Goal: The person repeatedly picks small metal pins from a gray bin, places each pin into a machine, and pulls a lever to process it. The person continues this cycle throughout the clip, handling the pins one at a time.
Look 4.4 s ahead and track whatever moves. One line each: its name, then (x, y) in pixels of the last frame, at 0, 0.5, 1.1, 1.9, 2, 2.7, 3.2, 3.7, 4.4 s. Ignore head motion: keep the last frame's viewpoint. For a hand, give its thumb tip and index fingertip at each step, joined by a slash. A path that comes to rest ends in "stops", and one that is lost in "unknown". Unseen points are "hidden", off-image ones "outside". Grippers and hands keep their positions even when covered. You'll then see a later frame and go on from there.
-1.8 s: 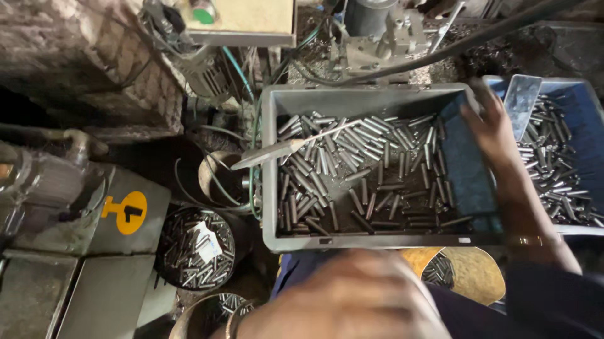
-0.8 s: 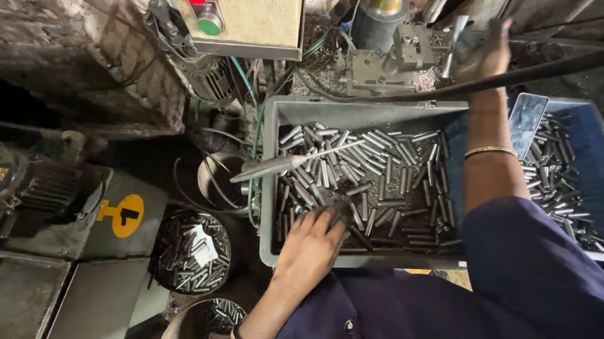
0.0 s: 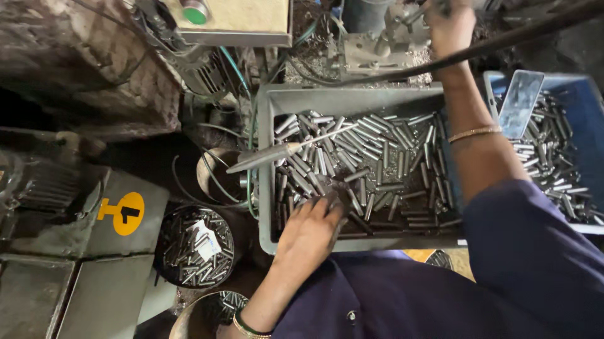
steel clamp T-handle: (451, 18) (465, 2) (465, 2) (465, 2) (465, 2) (465, 2) (465, 6) (479, 9) (473, 9)
small steel pin: (436, 9) (533, 226) hidden hidden hidden hidden hidden hidden hidden
small steel pin: hidden (329, 206) (385, 171) (421, 75) (438, 24) (417, 15) (411, 13) stops
left hand: (340, 223)/(338, 207) (335, 205)/(332, 192) (326, 205)/(329, 192) (319, 208)/(332, 196) (316, 212)/(329, 199) (319, 211)/(334, 198) (335, 215)/(345, 197) (328, 177)/(332, 154) (318, 186)/(325, 163)
right hand: (426, 4)/outside (538, 208)/(529, 201) (406, 180)/(391, 168) (418, 69)/(427, 49) (434, 23)/outside (423, 12)/(428, 5) outside outside outside

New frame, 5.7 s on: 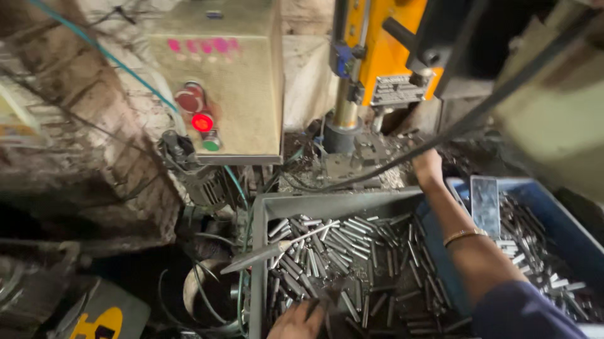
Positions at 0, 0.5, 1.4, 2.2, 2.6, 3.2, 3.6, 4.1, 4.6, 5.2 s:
steel clamp T-handle: (416, 144) (417, 141) (410, 147) (400, 146) (399, 152) stops
left hand: (312, 325)/(321, 301) (306, 338)/(324, 301) (310, 338)/(322, 310) (315, 325)/(326, 295) (248, 193)/(244, 176) (241, 194)/(240, 183) (315, 302)/(316, 287) (290, 304)/(295, 295) (299, 307)/(311, 296) (300, 315)/(312, 305)
right hand: (410, 139)/(415, 142) (412, 136)/(416, 135) (408, 127)/(409, 129) (387, 142)/(395, 132) (412, 224)/(417, 190) (429, 223)/(438, 194) (428, 222)/(437, 196) (427, 221)/(435, 197) (433, 225)/(436, 199) (434, 226)/(437, 202)

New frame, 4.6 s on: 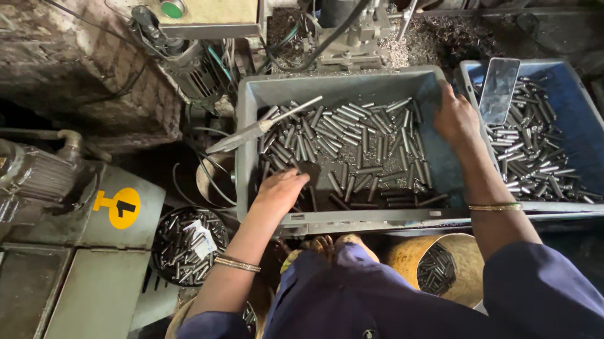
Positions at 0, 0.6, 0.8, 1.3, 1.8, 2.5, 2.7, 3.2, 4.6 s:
steel clamp T-handle: (407, 19) (407, 19) (407, 19) (419, 3) (429, 13) (423, 9) (421, 8) (416, 5) (416, 5)
small steel pin: (376, 16) (376, 16) (376, 16) (376, 16) (376, 16) (383, 14) (437, 28) (508, 268) hidden
small steel pin: hidden hidden hidden hidden hidden hidden (306, 173) (331, 178) (390, 17)
left hand: (294, 185)/(306, 177) (294, 191)/(305, 182) (301, 189)/(310, 181) (304, 191)/(315, 180) (304, 193)/(317, 180) (303, 188)/(316, 177) (297, 190)/(307, 179) (324, 179)/(325, 167) (322, 173)/(325, 147)
right hand: (435, 109)/(444, 80) (436, 109)/(444, 82) (432, 82)/(440, 58) outside outside (383, 5)/(390, 2) (429, 24)/(431, 22) (559, 226)/(564, 222) (391, 12)/(392, 6)

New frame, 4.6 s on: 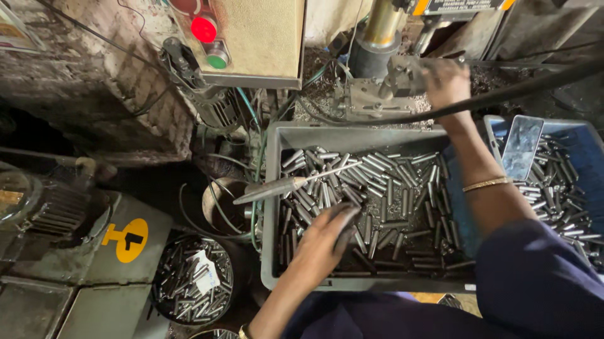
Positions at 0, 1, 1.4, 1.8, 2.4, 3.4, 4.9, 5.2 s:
steel clamp T-handle: (460, 68) (459, 79) (455, 72) (440, 71) (446, 67) (446, 76) stops
small steel pin: (421, 72) (406, 71) stops
left hand: (351, 232)/(357, 206) (320, 229)/(325, 205) (321, 224)/(325, 200) (277, 158)/(278, 139) (263, 92)/(259, 75) (359, 208)/(362, 194) (340, 224)/(352, 215) (347, 230)/(356, 227)
right hand: (425, 69)/(425, 63) (466, 58)/(470, 51) (455, 68)/(454, 74) (437, 56)/(473, 37) (435, 61)/(447, 49) (452, 184)/(463, 151) (452, 180)/(457, 163) (455, 180)/(461, 161)

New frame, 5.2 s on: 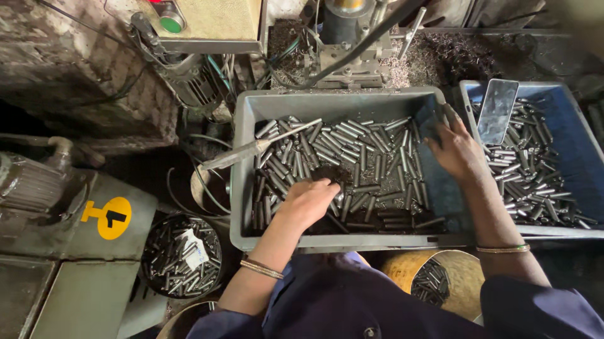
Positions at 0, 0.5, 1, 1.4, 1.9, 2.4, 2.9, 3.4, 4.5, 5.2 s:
steel clamp T-handle: (412, 33) (412, 33) (415, 26) (413, 25) (428, 45) (414, 29) stops
small steel pin: (372, 30) (372, 30) (372, 30) (372, 30) (372, 30) (372, 30) (371, 31) (472, 84) hidden hidden
small steel pin: hidden hidden hidden hidden hidden hidden (352, 193) (338, 180) (346, 161) (380, 30)
dark clump of metal shavings: (331, 176) (337, 179) (342, 179) (344, 174) (342, 176) (341, 174) (341, 173) (337, 169) hidden hidden
left hand: (323, 195)/(332, 192) (339, 202)/(347, 199) (344, 206)/(349, 201) (342, 204)/(348, 199) (345, 204)/(349, 199) (339, 204)/(349, 197) (339, 200)/(345, 197) (332, 189)/(337, 187) (345, 173)/(348, 162) (340, 182)/(352, 157)
right hand: (428, 142)/(433, 123) (427, 30)/(427, 20) outside (449, 3)/(427, 9) (478, 15)/(452, 22) (465, 8)/(451, 15) (386, 34)/(388, 30) (484, 86)/(481, 83) (361, 155)/(352, 143) (388, 34)/(384, 27)

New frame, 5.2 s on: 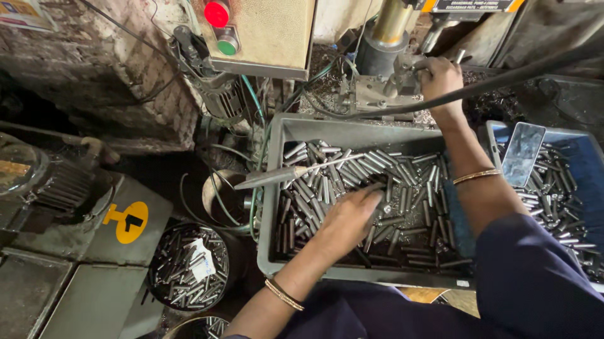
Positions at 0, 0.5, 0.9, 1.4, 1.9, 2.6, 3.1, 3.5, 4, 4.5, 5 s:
small steel pin: hidden hidden hidden hidden hidden hidden hidden hidden (354, 227) (357, 184) (365, 195)
left hand: (366, 215)/(382, 191) (366, 218)/(380, 198) (370, 219)/(385, 202) (373, 220)/(386, 205) (332, 176)/(338, 161) (250, 73)/(240, 55) (341, 201)/(340, 194) (355, 227)/(359, 228) (345, 234)/(349, 234) (356, 184)/(357, 185) (361, 199)/(363, 184)
right hand: (423, 72)/(420, 65) (474, 51)/(457, 57) (486, 52)/(465, 55) (479, 50)/(465, 48) (444, 59)/(469, 42) (430, 62)/(450, 53) (445, 177)/(456, 144) (442, 185)/(447, 164) (439, 183)/(445, 169) (444, 181)/(451, 168) (455, 171)/(457, 156)

